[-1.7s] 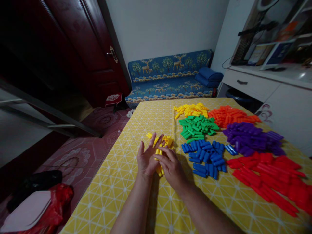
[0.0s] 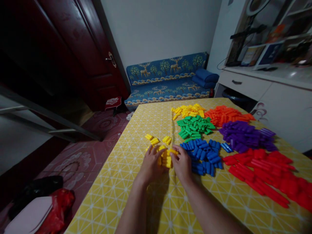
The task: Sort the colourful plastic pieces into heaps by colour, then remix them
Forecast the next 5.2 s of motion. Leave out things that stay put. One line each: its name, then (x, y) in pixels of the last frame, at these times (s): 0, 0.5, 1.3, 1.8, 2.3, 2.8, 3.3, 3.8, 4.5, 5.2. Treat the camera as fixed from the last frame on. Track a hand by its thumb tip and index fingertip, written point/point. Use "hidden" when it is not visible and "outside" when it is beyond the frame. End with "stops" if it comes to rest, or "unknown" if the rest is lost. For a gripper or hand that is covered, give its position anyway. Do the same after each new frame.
bunch of yellow plastic pieces: (165, 156) (163, 149) (161, 146) (161, 149) (159, 150) (160, 153) (161, 153) (164, 156) (161, 158) (162, 159)
yellow plastic piece: hidden hidden (166, 139) (168, 145) (176, 131) hidden hidden hidden hidden hidden
left hand: (165, 169)/(166, 151) (156, 154)/(162, 147) (155, 153)/(160, 148) (155, 153)/(160, 150) (155, 153)/(160, 149) (153, 149)/(155, 147) (153, 141)/(150, 134) (159, 150)/(161, 146) (152, 141)/(155, 142) (157, 144)/(158, 143)
right hand: (173, 152)/(172, 146) (167, 157)/(165, 150) (178, 121)/(177, 114) (168, 149)/(165, 143) (174, 135)/(176, 131) (165, 165)/(161, 146) (167, 158)/(169, 143) (168, 154)/(168, 143) (167, 153)/(163, 149) (167, 153)/(165, 149)

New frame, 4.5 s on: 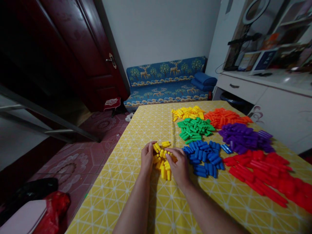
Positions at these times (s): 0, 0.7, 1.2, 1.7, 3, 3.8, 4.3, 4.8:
left hand: (154, 142)/(157, 143) (159, 144)/(159, 144) (162, 147)/(160, 143) (161, 146)/(160, 146) (164, 150)/(160, 150) stops
right hand: (169, 154)/(165, 150) (169, 154)/(167, 150) (169, 153)/(167, 150) (170, 153)/(168, 150) (169, 152)/(169, 150) (171, 150)/(171, 149) (172, 150)/(172, 150) (168, 153)/(169, 146)

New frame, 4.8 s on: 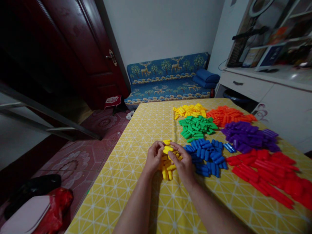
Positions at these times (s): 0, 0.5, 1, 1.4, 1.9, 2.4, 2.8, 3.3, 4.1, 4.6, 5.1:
bunch of yellow plastic pieces: (168, 160) (167, 160) (170, 160) (169, 161) (168, 165) (168, 165) (164, 165) (161, 150) (170, 153) (169, 156) (165, 154)
small handful of yellow pieces: hidden hidden (173, 155) (171, 150) (176, 147) hidden hidden hidden hidden hidden hidden
left hand: (165, 147)/(163, 149) (166, 148)/(165, 150) (169, 149)/(167, 152) (168, 148)/(166, 150) (161, 143)/(162, 147) (160, 143)/(162, 146) (150, 140)/(152, 141) (155, 142)/(158, 141) (170, 149)/(168, 140) (167, 147)/(168, 144) (161, 143)/(160, 141)
right hand: (170, 152)/(170, 144) (169, 151)/(171, 150) (175, 147)/(172, 148) (167, 150)/(167, 146) (172, 137)/(172, 140) (182, 110)/(183, 109) (160, 175)/(161, 149) (166, 153)/(160, 147) (171, 144)/(170, 140) (167, 147)/(168, 137) (167, 150)/(167, 141)

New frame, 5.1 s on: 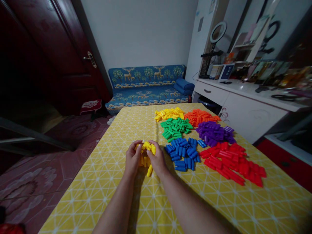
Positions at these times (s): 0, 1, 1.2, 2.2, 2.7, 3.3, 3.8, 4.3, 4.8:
bunch of yellow plastic pieces: (147, 155) (148, 161) (148, 161) (145, 151) (150, 156) (159, 149) (148, 151) (144, 148) (146, 149)
small handful of yellow pieces: (151, 148) (159, 121) hidden hidden hidden hidden hidden hidden hidden
yellow plastic piece: hidden hidden hidden hidden hidden hidden (154, 161) (153, 168) (153, 168)
left hand: (142, 144)/(142, 142) (145, 145)/(146, 144) (144, 145)/(145, 144) (135, 142)/(143, 139) (140, 143)/(144, 138) (157, 164)/(158, 156) (136, 141)/(147, 138) (135, 144)/(141, 138) (150, 152)/(147, 138)
right hand: (148, 151)/(149, 142) (160, 123)/(160, 121) (161, 123)/(161, 120) (148, 155)/(144, 148) (149, 147)/(151, 145) (162, 140)/(162, 136) (154, 143)/(149, 137) unknown

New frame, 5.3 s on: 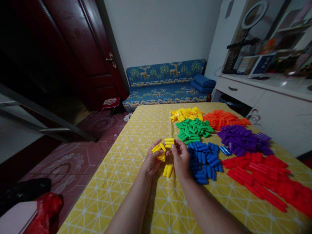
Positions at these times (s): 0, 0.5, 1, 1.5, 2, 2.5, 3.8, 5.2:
bunch of yellow plastic pieces: (159, 151) (153, 146) (154, 146) (150, 145) (163, 148) (164, 149) (168, 148) hidden
small cluster of yellow pieces: (169, 142) (168, 143) (175, 120) hidden hidden hidden hidden hidden
left hand: (164, 151)/(160, 140) (159, 144)/(152, 137) (161, 143)/(157, 139) (155, 141)/(152, 139) (165, 147)/(164, 144) (165, 146)/(166, 145) (165, 145)/(166, 144) (158, 142)/(161, 143)
right hand: (173, 144)/(173, 142) (171, 145)/(173, 143) (175, 124)/(176, 121) (164, 178)/(161, 168) (168, 147)/(166, 143) (165, 145)/(166, 147) (168, 145)/(169, 146) (175, 123)/(175, 119)

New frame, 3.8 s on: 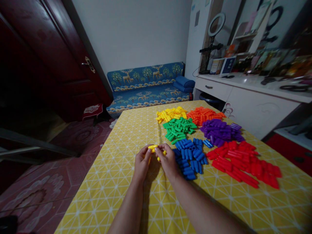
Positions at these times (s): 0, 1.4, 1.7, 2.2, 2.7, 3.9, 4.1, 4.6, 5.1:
pair of yellow plastic pieces: hidden (169, 172) (163, 168) (157, 153) (155, 151) (156, 157) (154, 153) hidden hidden
yellow plastic piece: hidden hidden hidden hidden (142, 149) (143, 146) (141, 145) (147, 145) (158, 126)
yellow plastic piece: hidden (147, 158) (146, 157) (147, 158) (139, 151) (143, 157) stops
left hand: (153, 149)/(154, 146) (145, 146)/(149, 147) (144, 146)/(148, 146) (145, 146)/(150, 146) (144, 151)/(140, 142) (142, 146)/(147, 150) (139, 145)/(145, 148) (146, 146)/(151, 151) (140, 145)/(146, 141)
right hand: (156, 148)/(157, 148) (161, 124)/(161, 120) (154, 170)/(155, 159) (161, 142)/(157, 144) (158, 148)/(157, 143) (154, 149)/(154, 147) (149, 147)/(151, 146) (145, 137)/(149, 135) (154, 124)/(158, 121)

